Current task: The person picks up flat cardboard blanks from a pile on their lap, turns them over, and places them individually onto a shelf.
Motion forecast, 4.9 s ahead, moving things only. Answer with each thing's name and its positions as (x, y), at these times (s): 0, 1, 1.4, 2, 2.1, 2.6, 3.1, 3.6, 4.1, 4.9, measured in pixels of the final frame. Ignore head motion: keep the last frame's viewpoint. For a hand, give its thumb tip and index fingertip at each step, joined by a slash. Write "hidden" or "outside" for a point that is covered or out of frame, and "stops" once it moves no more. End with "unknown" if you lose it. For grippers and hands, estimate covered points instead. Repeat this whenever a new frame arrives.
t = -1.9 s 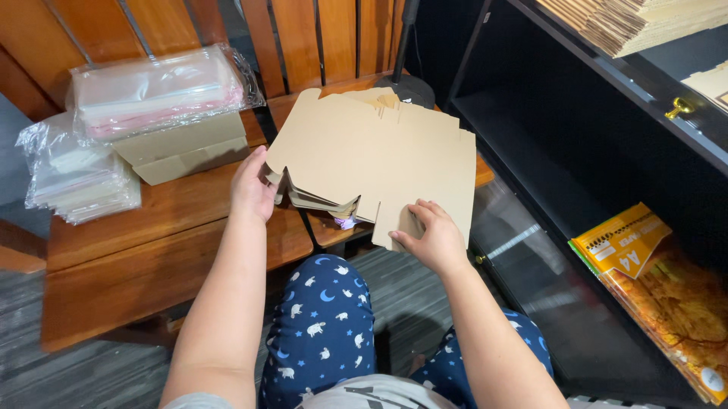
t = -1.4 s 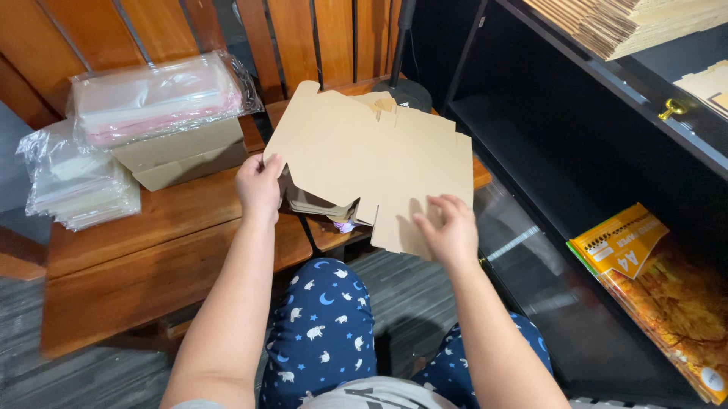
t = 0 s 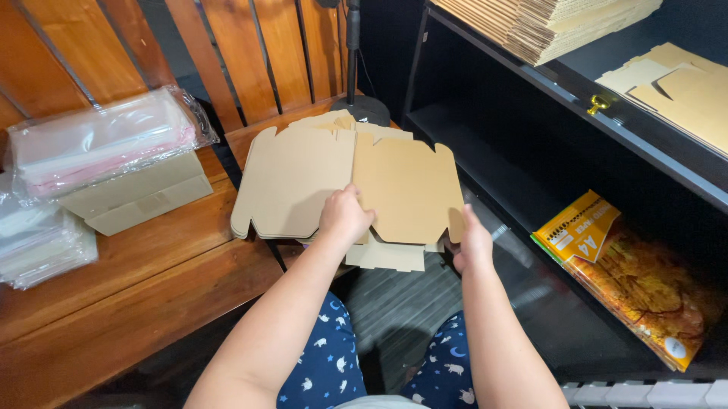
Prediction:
flat brown cardboard box blank: (400, 191) (400, 132) (371, 167) (353, 201) (353, 201) (362, 185) (531, 166) outside outside outside
left hand: (373, 213)/(357, 196) (369, 189)/(358, 173) (231, 153)/(286, 144) (304, 212)/(295, 210) (306, 210)/(297, 207) (304, 191)/(299, 182) (407, 193)/(408, 154) (685, 117)/(663, 71) (711, 105)/(696, 61) (682, 114)/(677, 96)
right hand: (467, 203)/(460, 214) (441, 207)/(447, 197) (447, 199)/(446, 189) (459, 215)/(468, 217) (453, 217)/(470, 223) (453, 209)/(485, 205) (646, 228)/(706, 168) outside outside outside

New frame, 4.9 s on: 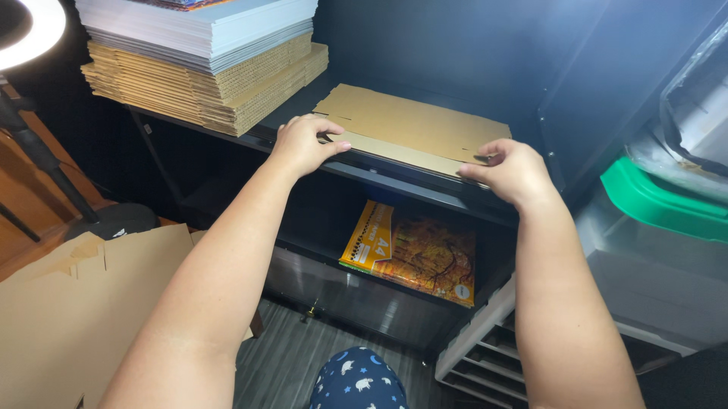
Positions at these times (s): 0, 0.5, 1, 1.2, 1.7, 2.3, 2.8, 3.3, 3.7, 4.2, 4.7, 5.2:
flat brown cardboard box blank: (409, 128) (411, 130) (413, 130) (413, 129) (413, 129) (415, 131) (333, 133) stops
flat brown cardboard box blank: (85, 318) (85, 318) (85, 318) (85, 318) (85, 318) (85, 318) (85, 318) (85, 318) (85, 318) (75, 339) (75, 334) (62, 338)
left hand: (348, 145)/(342, 132) (351, 145)/(346, 136) (348, 146)/(341, 134) (347, 146)/(339, 136) (345, 146)/(339, 135) (338, 146)/(340, 139) (191, 274)/(179, 250) outside outside outside outside outside
right hand: (461, 169)/(485, 154) (463, 180)/(477, 170) (466, 178)/(482, 170) (464, 177)/(480, 171) (466, 180)/(480, 173) (465, 182)/(477, 176) (447, 156)/(451, 162) (219, 272)/(220, 270) (117, 380)/(117, 349) (112, 392)/(115, 354) (116, 389)/(118, 352) (124, 371)/(127, 339)

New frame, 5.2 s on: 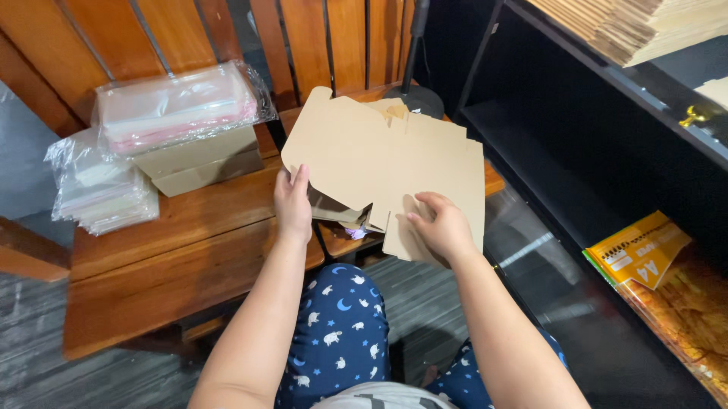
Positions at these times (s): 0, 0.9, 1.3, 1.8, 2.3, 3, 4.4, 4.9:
flat brown cardboard box blank: (384, 170) (458, 175) (444, 189) (448, 189) (412, 123) (392, 168) outside outside
left hand: (307, 161)/(293, 156) (421, 203)/(408, 183) (409, 197)/(395, 182) (413, 186)/(405, 181) (426, 164)/(410, 148) (332, 185)/(320, 183) outside/(708, 41) outside
right hand: (408, 216)/(416, 196) (552, 202)/(514, 193) (491, 221)/(506, 216) (493, 219)/(512, 213) (507, 226)/(503, 216) (456, 212)/(469, 207) outside outside

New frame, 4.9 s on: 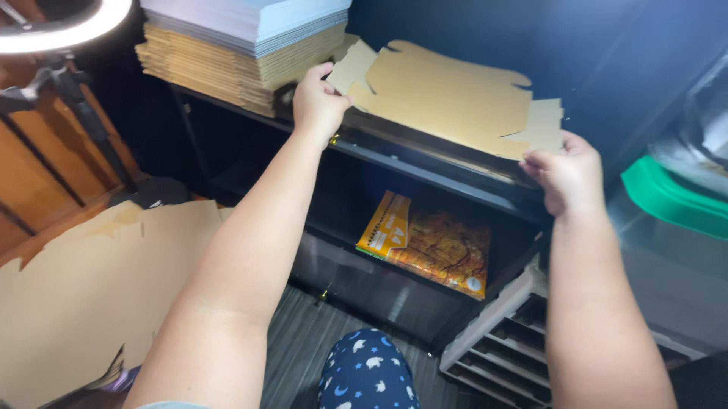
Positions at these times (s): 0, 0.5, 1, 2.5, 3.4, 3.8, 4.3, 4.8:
flat brown cardboard box blank: (447, 100) (434, 120) (432, 125) (297, 135) stops
flat brown cardboard box blank: (102, 284) (102, 284) (102, 284) (102, 284) (102, 284) (102, 284) (114, 297) (115, 296)
left hand: (350, 100)/(330, 65) (350, 120)/(329, 94) (346, 125)/(330, 103) (195, 259)/(169, 246) outside outside outside outside
right hand: (527, 153)/(538, 133) (508, 168)/(541, 146) (505, 174)/(525, 155) (359, 201)/(362, 183) (146, 331)/(147, 304) (137, 339)/(139, 312) stops

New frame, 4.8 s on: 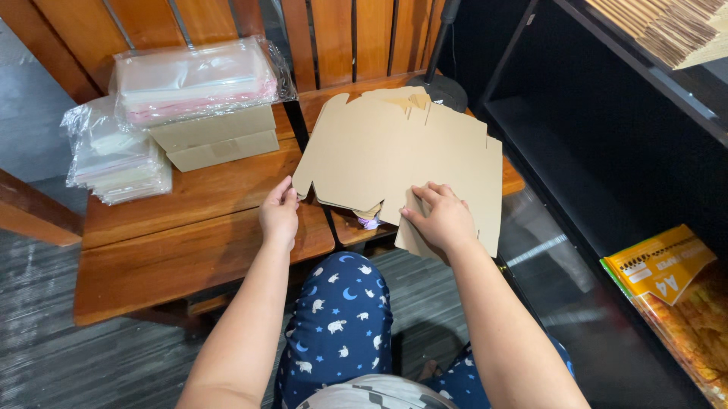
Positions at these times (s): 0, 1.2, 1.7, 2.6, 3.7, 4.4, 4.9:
flat brown cardboard box blank: (400, 165) (400, 164) (400, 164) (399, 161) (469, 172) (474, 175) (489, 182)
left hand: (292, 191)/(287, 178) (298, 181)/(282, 186) (302, 177)/(299, 178) (332, 182)/(312, 164) (417, 196)/(408, 183) (431, 182)/(415, 182) (444, 180)/(430, 178)
right hand: (404, 210)/(413, 189) (405, 212)/(414, 190) (407, 212)/(415, 190) (407, 212)/(414, 190) (425, 210)/(437, 198) (420, 210)/(434, 202) (444, 216)/(454, 205)

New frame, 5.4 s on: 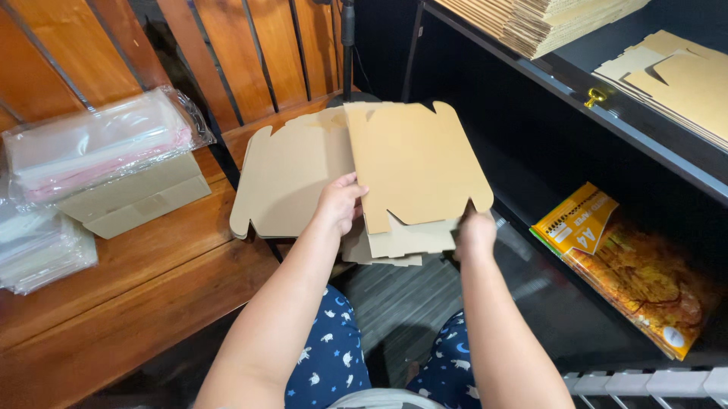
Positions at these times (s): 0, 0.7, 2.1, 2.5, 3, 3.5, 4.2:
flat brown cardboard box blank: (412, 170) (415, 108) (358, 186) (361, 187) (424, 151) outside outside
left hand: (372, 187)/(363, 173) (351, 162)/(347, 156) (292, 197)/(286, 199) (295, 202)/(287, 199) (323, 189)/(296, 172) (599, 127)/(569, 53) (721, 90)/(709, 31)
right hand: (470, 195)/(460, 198) (456, 165)/(466, 153) (422, 211)/(434, 207) (426, 212)/(437, 203) (517, 201)/(539, 178) outside outside

